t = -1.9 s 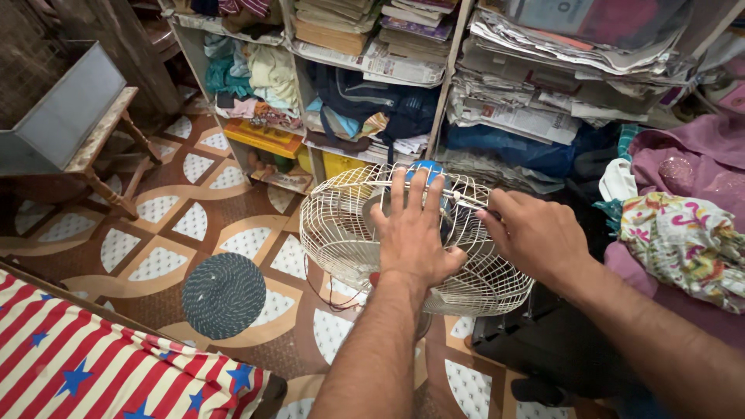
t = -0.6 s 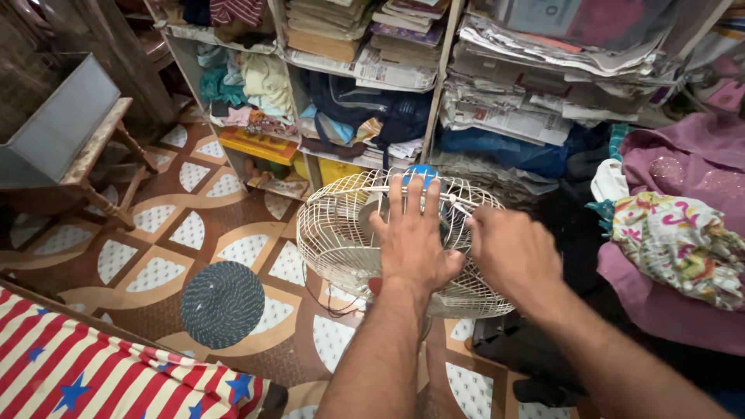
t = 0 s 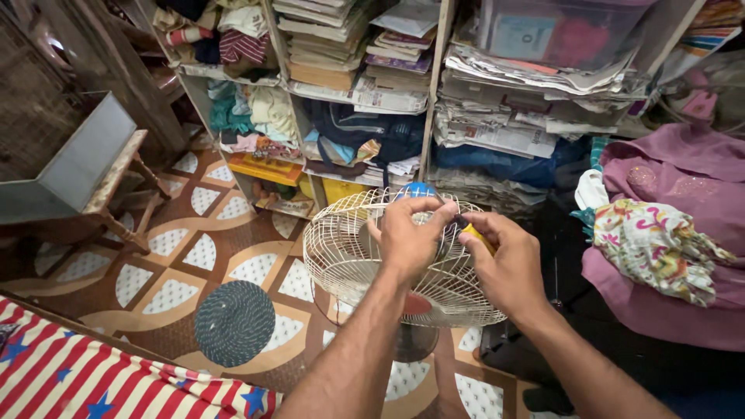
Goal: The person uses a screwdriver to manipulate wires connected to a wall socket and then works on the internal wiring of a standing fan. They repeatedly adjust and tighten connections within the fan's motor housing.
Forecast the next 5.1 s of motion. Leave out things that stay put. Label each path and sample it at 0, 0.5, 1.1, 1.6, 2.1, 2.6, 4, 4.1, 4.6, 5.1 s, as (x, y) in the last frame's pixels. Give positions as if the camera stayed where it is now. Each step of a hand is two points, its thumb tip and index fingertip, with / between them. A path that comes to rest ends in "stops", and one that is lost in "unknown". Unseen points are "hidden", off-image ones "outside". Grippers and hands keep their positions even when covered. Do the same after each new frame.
yellow-handled screwdriver: (471, 235) (468, 249) (468, 230) (463, 241) (454, 239) (450, 241) (457, 239) (456, 239) (468, 233) (468, 226)
left hand: (455, 211)/(446, 216) (456, 218)/(456, 226) (459, 223)/(471, 241) (456, 230)/(455, 242) (434, 212)/(433, 179) (431, 217)/(426, 194) (445, 226)/(425, 208) (445, 226)/(428, 211) (441, 226)/(426, 201) (442, 226)/(429, 207)
right hand: (464, 236)/(467, 218) (467, 241)/(460, 237) (473, 216)/(456, 226) (466, 218)/(456, 226) (458, 240)/(454, 246) (453, 241)/(457, 242) (459, 244)/(464, 242) (455, 244)/(459, 240) (467, 236)/(471, 232) (464, 228)/(470, 226)

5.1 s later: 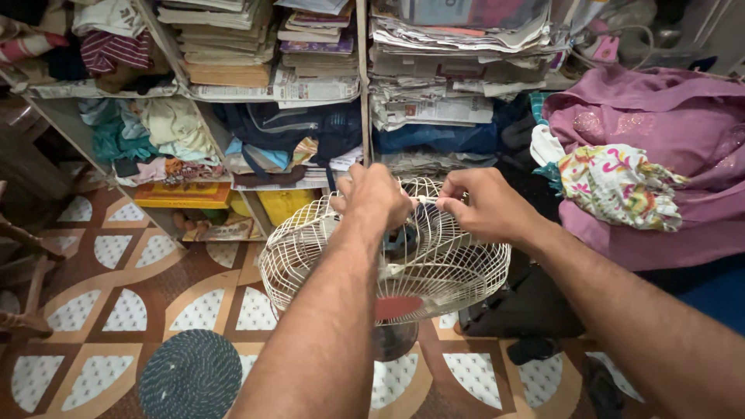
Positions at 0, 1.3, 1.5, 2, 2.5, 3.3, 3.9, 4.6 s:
yellow-handled screwdriver: (442, 201) (463, 206) (461, 205) (445, 201) (441, 208) (451, 220) (455, 220) (459, 223)
right hand: (440, 205)/(444, 201) (433, 207)/(475, 206) (440, 209)/(471, 202) (444, 205)/(456, 211) (443, 213)/(453, 225) (441, 210)/(451, 231) (448, 218)/(463, 229) (448, 216)/(461, 237)

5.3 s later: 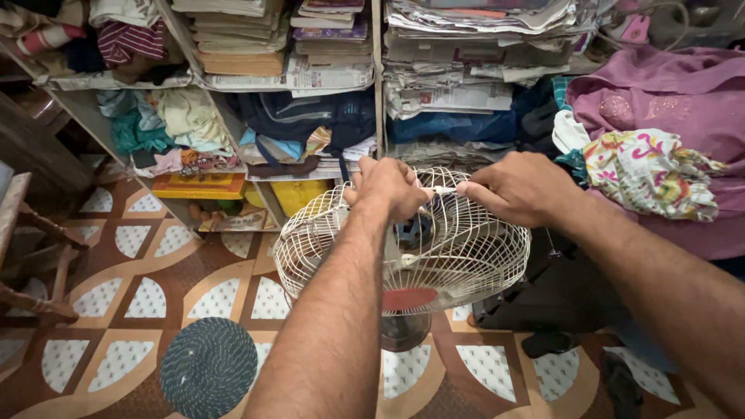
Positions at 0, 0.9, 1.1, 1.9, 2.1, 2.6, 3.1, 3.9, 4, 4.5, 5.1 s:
yellow-handled screwdriver: (466, 190) (472, 210) (459, 192) (466, 206) (458, 206) (451, 221) (462, 200) (454, 184) (463, 179) (459, 183) (458, 174)
left hand: (434, 197)/(416, 191) (433, 198)/(412, 187) (434, 199)/(415, 187) (436, 203)/(410, 173) (436, 202)/(408, 172) (434, 201)/(405, 172) (439, 202)/(405, 171) (438, 202)/(409, 169) (438, 204)/(406, 167) (439, 213)/(429, 190) (465, 220)/(433, 183)
right hand: (462, 192)/(482, 197) (459, 199)/(473, 223) (456, 193)/(461, 222) (455, 206)/(463, 193) (451, 213)/(461, 197) (439, 215)/(448, 201) (460, 209)/(460, 188) (463, 190)/(456, 182) (463, 187)/(450, 177) (457, 192)/(452, 180) (464, 187)/(444, 171)

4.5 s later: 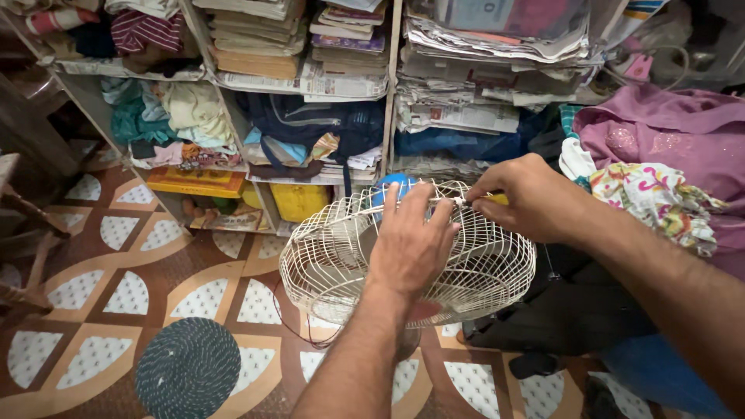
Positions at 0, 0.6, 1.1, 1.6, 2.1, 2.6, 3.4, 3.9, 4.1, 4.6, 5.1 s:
yellow-handled screwdriver: (480, 200) (480, 191) (481, 187) (491, 205) (515, 241) (489, 250) (486, 251) (487, 249) (500, 253) (533, 244) (499, 276)
standing fan with white wire cage: (407, 254) (419, 251) (423, 250) (427, 253) (420, 254) (416, 259) (414, 260) (414, 260) (414, 261) (432, 265) (432, 265)
left hand: (458, 228)/(449, 205) (483, 237)/(454, 199) (477, 242)/(455, 200) (474, 242)/(449, 200) (475, 248)/(445, 201) (472, 250)/(451, 212) (469, 249)/(448, 213) (471, 251)/(449, 214) (472, 250)/(450, 213) (513, 223)/(506, 226) (501, 251)/(496, 269)
right hand: (478, 209)/(473, 197) (485, 205)/(465, 188) (484, 201)/(465, 188) (498, 215)/(493, 212) (502, 246)/(494, 223) (485, 254)/(483, 230) (480, 255)/(479, 230) (484, 250)/(482, 229) (487, 250)/(492, 226) (523, 243)/(533, 225) (500, 269)/(489, 272)

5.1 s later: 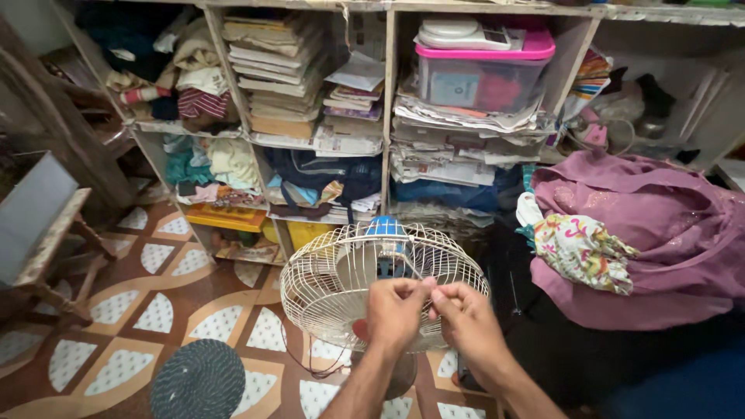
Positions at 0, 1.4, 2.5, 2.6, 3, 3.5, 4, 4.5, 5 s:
yellow-handled screwdriver: (433, 299) (444, 248) (443, 244) (443, 244) (443, 245) (442, 241) (442, 238) (443, 241) (425, 265)
left hand: (432, 278)/(430, 293) (398, 242)/(321, 230) (399, 246)/(321, 232) stops
right hand: (436, 293)/(429, 297) (439, 253)/(440, 244) (422, 246)/(451, 251) (423, 248)/(452, 252) (425, 249)/(454, 252) (421, 247)/(452, 244) (423, 245)/(458, 247) (421, 245)/(451, 254) (424, 266)/(439, 275)

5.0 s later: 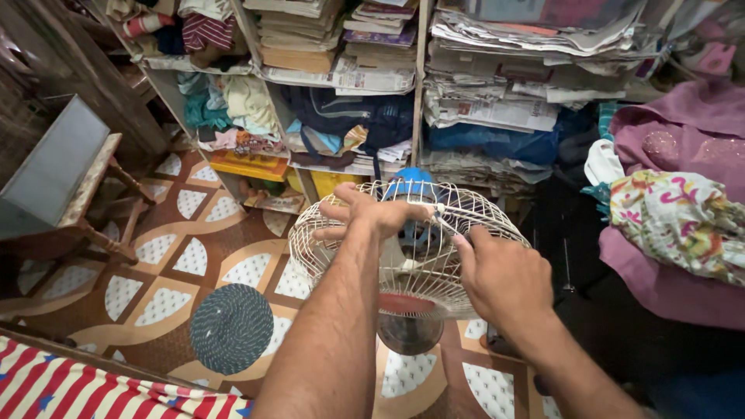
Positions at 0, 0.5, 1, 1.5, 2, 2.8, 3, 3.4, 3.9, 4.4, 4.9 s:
yellow-handled screwdriver: (459, 236) (449, 241) (445, 245) (441, 245) (440, 252) (441, 258) (439, 254) (454, 263) (475, 214) stops
right hand: (456, 239)/(475, 250) (443, 243)/(459, 258) (439, 243)/(463, 252) (435, 243)/(458, 251) (433, 244)/(451, 253) (428, 244)/(445, 250) (430, 239)/(469, 221) (430, 256)/(459, 241) (448, 208)/(468, 209) (444, 222)/(468, 224) (442, 220)/(466, 220)

